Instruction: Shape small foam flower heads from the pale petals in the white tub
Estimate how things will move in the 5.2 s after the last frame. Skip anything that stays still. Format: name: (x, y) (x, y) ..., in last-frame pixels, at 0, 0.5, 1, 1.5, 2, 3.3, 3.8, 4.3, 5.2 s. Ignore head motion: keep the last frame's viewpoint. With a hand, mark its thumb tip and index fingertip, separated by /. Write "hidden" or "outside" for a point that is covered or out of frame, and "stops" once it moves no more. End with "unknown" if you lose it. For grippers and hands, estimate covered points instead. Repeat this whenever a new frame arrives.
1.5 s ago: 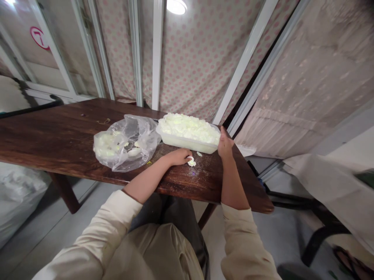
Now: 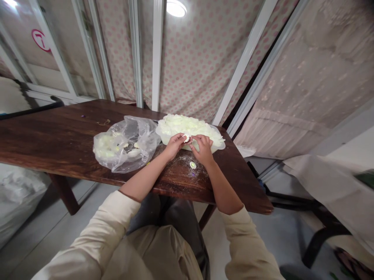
small foam flower head: (186, 138) (185, 138) (186, 138) (186, 139) (186, 139) (181, 141) (175, 139) (173, 136) (170, 133)
single pale petal: (199, 155) (199, 155) (199, 155) (198, 155) (201, 140) hidden hidden hidden hidden
left hand: (188, 137)/(187, 139) (187, 136)/(186, 138) (188, 138)/(186, 140) (188, 138)/(186, 140) (187, 138)/(188, 138) (182, 141)/(184, 141) (176, 138)/(177, 140) (173, 135)/(175, 136) (168, 133)/(168, 133)
right hand: (190, 146)/(191, 138) (202, 139)/(202, 141) (207, 140)/(202, 144) (199, 158)/(201, 159) (201, 141)/(199, 141) (219, 138)/(220, 137) (221, 141)/(221, 141) (220, 142)/(220, 141) (222, 138)/(219, 139)

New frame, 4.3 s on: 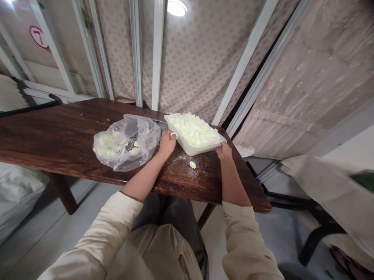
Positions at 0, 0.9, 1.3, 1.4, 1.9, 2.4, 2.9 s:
white tub of pale petals: (194, 134) (190, 132) (185, 134) (185, 134) (185, 135) (186, 134) (191, 134)
small foam flower head: (174, 135) (170, 133) (160, 131) (158, 131) (156, 130) (163, 133) (159, 129)
left hand: (174, 135)/(175, 135) (168, 133)/(168, 133) (159, 131)/(159, 132) (156, 131)/(156, 132) (154, 130)/(154, 130) (162, 132)/(162, 132) (158, 129)/(159, 129)
right hand: (220, 142)/(220, 141) (222, 138)/(219, 139) (214, 138)/(211, 147) (212, 139)/(210, 147) (202, 144)/(204, 149) (196, 143)/(196, 147) (186, 146)/(184, 149)

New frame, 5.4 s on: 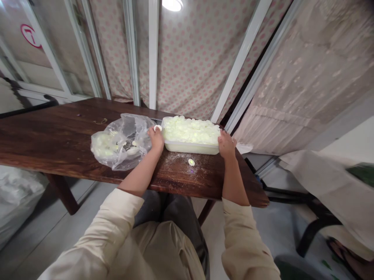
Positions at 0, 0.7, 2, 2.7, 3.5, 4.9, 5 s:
left hand: (156, 127)/(158, 128) (176, 131)/(175, 130) (175, 131)/(175, 126) (176, 132)/(176, 133) (165, 125)/(163, 124) (174, 129)/(172, 125) (176, 131)/(176, 129)
right hand: (220, 137)/(221, 130) (212, 138)/(210, 131) (184, 127)/(182, 130) (180, 129)/(181, 135) (184, 130)/(183, 130) (184, 132)/(180, 124) (180, 131)/(178, 128)

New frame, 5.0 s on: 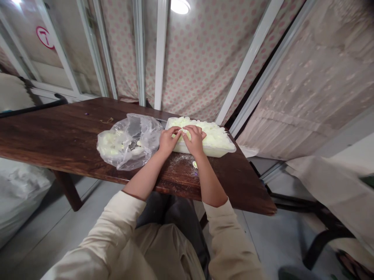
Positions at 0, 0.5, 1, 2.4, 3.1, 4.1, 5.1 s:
right hand: (185, 133)/(183, 129) (185, 131)/(185, 136) (185, 130)/(186, 136) (184, 131)/(185, 137) (184, 131)/(185, 137) (193, 129)/(192, 131) (199, 131)/(198, 125)

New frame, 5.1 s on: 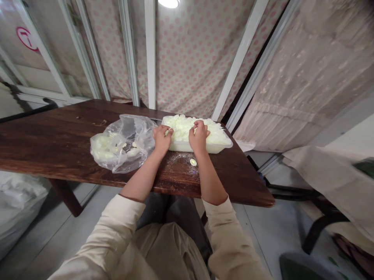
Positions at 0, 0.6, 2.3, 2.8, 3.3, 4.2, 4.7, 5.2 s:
small foam flower head: (193, 162) (193, 162) (185, 149) (188, 141) (188, 140) stops
left hand: (172, 129)/(172, 132) (173, 130)/(172, 133) (168, 134)/(171, 127) (170, 129)/(170, 125) (191, 145)/(188, 136) (189, 142)/(189, 132) stops
right hand: (194, 129)/(193, 123) (189, 166)/(190, 160) (183, 146)/(187, 152) (190, 136)/(191, 143) (188, 135)/(192, 141) (188, 136)/(186, 139) (189, 136)/(191, 140) (188, 136)/(191, 140)

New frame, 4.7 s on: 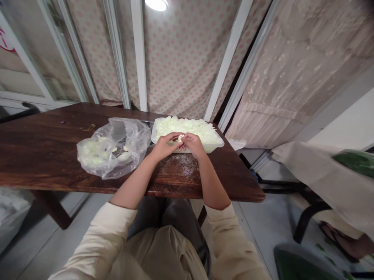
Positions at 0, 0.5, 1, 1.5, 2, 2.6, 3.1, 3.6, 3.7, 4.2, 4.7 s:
left hand: (182, 144)/(183, 134) (181, 142)/(183, 135) (179, 140)/(181, 133) (178, 143)/(177, 143) (176, 140)/(173, 145) (177, 141)/(172, 146) (180, 137)/(177, 144) stops

